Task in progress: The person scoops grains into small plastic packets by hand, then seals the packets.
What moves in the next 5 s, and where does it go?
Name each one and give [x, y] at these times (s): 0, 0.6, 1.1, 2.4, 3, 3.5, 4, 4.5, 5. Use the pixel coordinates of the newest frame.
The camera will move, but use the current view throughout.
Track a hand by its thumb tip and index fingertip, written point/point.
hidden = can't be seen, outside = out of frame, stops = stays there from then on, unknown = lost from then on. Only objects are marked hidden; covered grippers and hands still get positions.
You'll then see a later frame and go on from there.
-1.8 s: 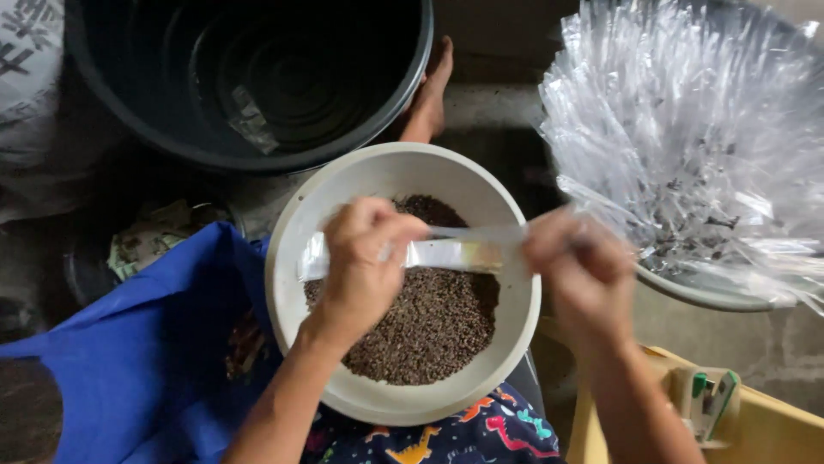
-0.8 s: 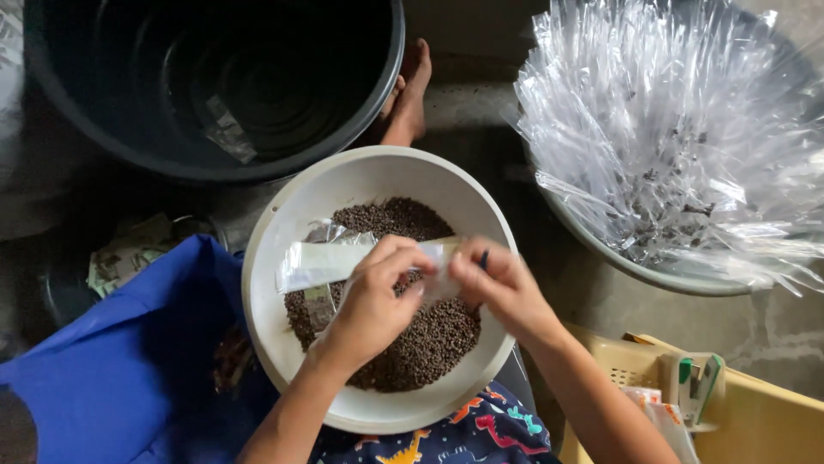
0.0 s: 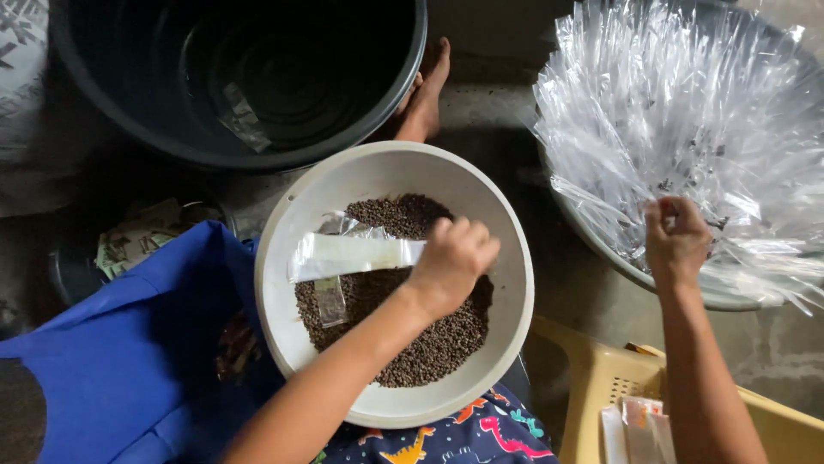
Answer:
small blue-handled scoop: [502, 291] [469, 266] [445, 248] [470, 340] [471, 287] [476, 275] [481, 263] [485, 251] hidden
clear plastic packet: hidden [433, 252] [388, 332] [422, 319] [438, 281] [439, 277] hidden hidden hidden
clear plastic packet: hidden hidden hidden hidden hidden hidden hidden [449, 255] [366, 304]
left hand: [475, 246]/[484, 247] [469, 245]/[478, 232] [410, 320]/[389, 308] [410, 253]/[421, 236] [434, 277]/[437, 254] [441, 255]/[443, 258] [477, 257]/[483, 257] [462, 236]/[473, 222] [393, 317]/[337, 296]
right hand: [647, 208]/[652, 208] [451, 258]/[438, 236] [435, 255]/[433, 275] [441, 337]/[433, 342] [431, 307]/[442, 291] [443, 275]/[437, 274] [638, 212]/[641, 215] [478, 257]/[475, 224] [423, 290]/[415, 295]

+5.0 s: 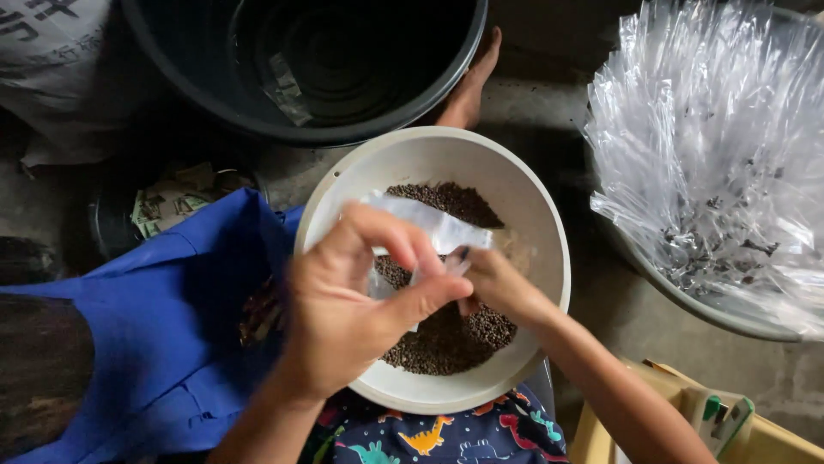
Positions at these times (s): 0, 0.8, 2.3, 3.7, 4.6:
clear plastic packet: [438, 277] [461, 264] [498, 258] hidden hidden
clear plastic packet: hidden hidden hidden [503, 264] [499, 231]
left hand: [460, 294]/[411, 266] [521, 281]/[508, 245] [503, 253]/[502, 253] [517, 294]/[491, 266] [519, 254]/[487, 224]
right hand: [456, 276]/[448, 280] [476, 293]/[470, 238] [507, 255]/[497, 234] [464, 268]/[458, 259] [458, 311]/[449, 307]

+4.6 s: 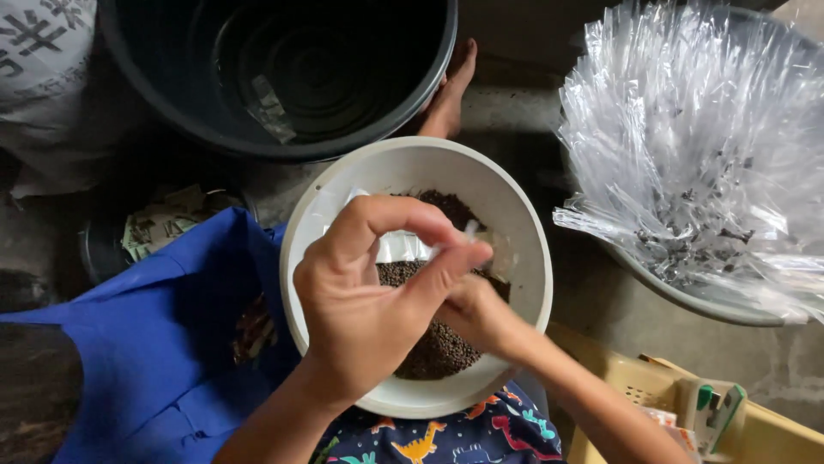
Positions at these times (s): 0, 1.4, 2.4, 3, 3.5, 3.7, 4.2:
small blue-handled scoop: hidden [502, 281] hidden [414, 280] [482, 266] [545, 233] [541, 254]
clear plastic packet: [469, 237] [455, 293] hidden hidden hidden hidden hidden
clear plastic packet: hidden hidden hidden [414, 277] [427, 322] [450, 281] [495, 259]
left hand: [476, 257]/[441, 230] [456, 275]/[460, 270] [499, 266]/[504, 262] [463, 305]/[424, 282] [462, 332]/[442, 305] [466, 297]/[452, 265] [485, 295]/[479, 303]
right hand: [440, 318]/[431, 314] [479, 281]/[474, 301] [667, 214]/[652, 212] [442, 286]/[428, 265] [487, 239]/[477, 261] [567, 219]/[535, 213] [517, 257]/[506, 252]

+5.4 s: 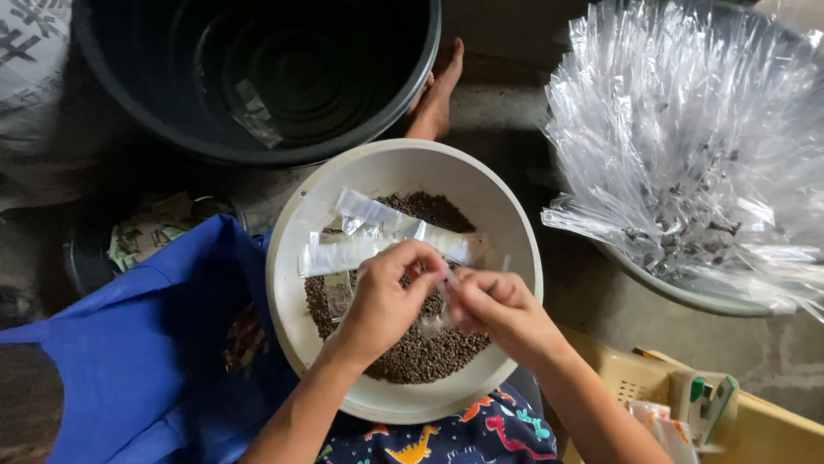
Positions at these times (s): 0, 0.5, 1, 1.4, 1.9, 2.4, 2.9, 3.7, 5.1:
small blue-handled scoop: hidden [510, 304] [671, 207] [586, 228] [454, 262] [530, 236] [621, 204] [482, 253] [561, 352]
clear plastic packet: [444, 291] [427, 209] [504, 236] [571, 259] hidden hidden hidden hidden hidden
clear plastic packet: hidden hidden hidden [439, 251] [407, 350] [450, 247] [457, 208] [471, 254] [464, 275]
left hand: [447, 278]/[445, 269] [374, 141]/[380, 147] [485, 254]/[486, 260] [473, 254]/[486, 239] [431, 333]/[407, 322] [460, 269]/[426, 241] [407, 261]/[416, 267] [459, 283]/[476, 283] [389, 229]/[404, 227]
right hand: [467, 285]/[459, 310] [473, 293]/[477, 298] [658, 196]/[661, 189] [440, 271]/[429, 254] [458, 235]/[450, 256] [419, 323]/[409, 316] [601, 199]/[585, 215] [468, 257]/[469, 265] [531, 333]/[541, 344]

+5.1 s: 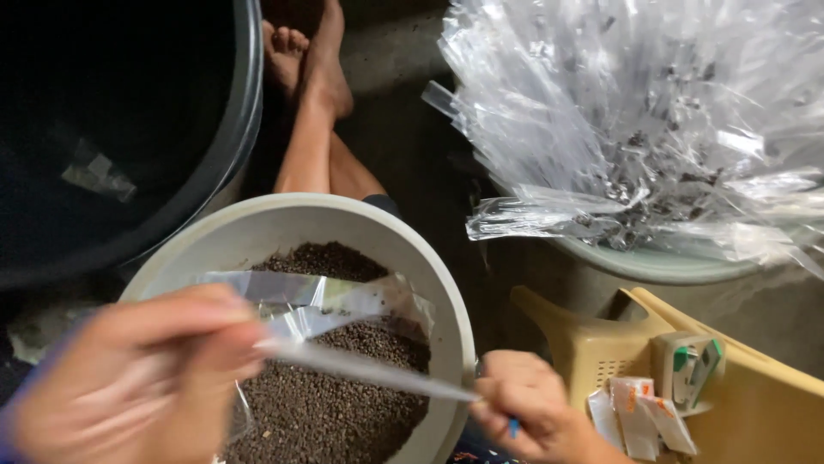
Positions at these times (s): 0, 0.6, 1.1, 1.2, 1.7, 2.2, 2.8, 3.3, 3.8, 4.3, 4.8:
small blue-handled scoop: [512, 425] hidden hidden hidden hidden hidden [434, 315] [419, 337] [394, 373] hidden hidden
clear plastic packet: hidden hidden hidden hidden hidden hidden [296, 373] outside [264, 459] [370, 367] [360, 350]
left hand: [233, 360]/[261, 342] [185, 329]/[162, 307] [233, 323]/[223, 299] [225, 328]/[214, 307] [226, 362]/[212, 336] [424, 339]/[418, 352] [328, 354]/[331, 351] outside outside/[251, 458] [321, 452]/[341, 452] [348, 382]/[365, 391]
right hand: [474, 405]/[488, 417] [480, 252]/[481, 232] [536, 344]/[523, 326] [757, 305]/[707, 311] [573, 128]/[590, 105] [691, 41]/[716, 5] [427, 308]/[405, 276] [354, 363]/[344, 355] [387, 366]/[359, 366] [424, 305]/[423, 303] [367, 351]/[360, 347]

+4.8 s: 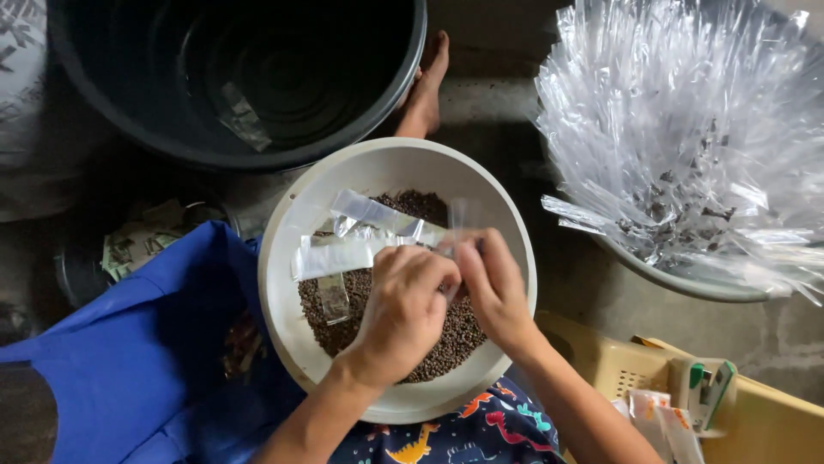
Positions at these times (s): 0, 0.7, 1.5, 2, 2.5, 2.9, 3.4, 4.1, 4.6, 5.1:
small blue-handled scoop: hidden hidden hidden hidden [608, 230] [448, 259] hidden hidden [527, 265] [477, 251]
clear plastic packet: [457, 251] [434, 275] hidden hidden hidden hidden hidden hidden hidden hidden
clear plastic packet: hidden hidden hidden hidden [376, 252] [389, 272] [330, 328] [395, 285] [428, 260] [437, 264]
stack of flat empty plastic packets: [367, 247] [367, 247] [394, 246] [355, 263] [377, 279] stops
left hand: [440, 276]/[458, 278] [454, 295]/[446, 283] [364, 235]/[381, 229] [421, 255]/[431, 265] [451, 257]/[456, 261] [425, 267]/[432, 261] [376, 339]/[315, 316] [406, 275]/[358, 260] [383, 245]/[389, 249] [432, 270]/[450, 279]
right hand: [464, 250]/[452, 254] [454, 271]/[448, 240] [655, 194]/[660, 181] [661, 197]/[671, 166] [581, 224]/[583, 204] [423, 273]/[411, 227] [413, 308]/[410, 307] [413, 320]/[407, 321] [498, 267]/[486, 287] [452, 246]/[464, 252]

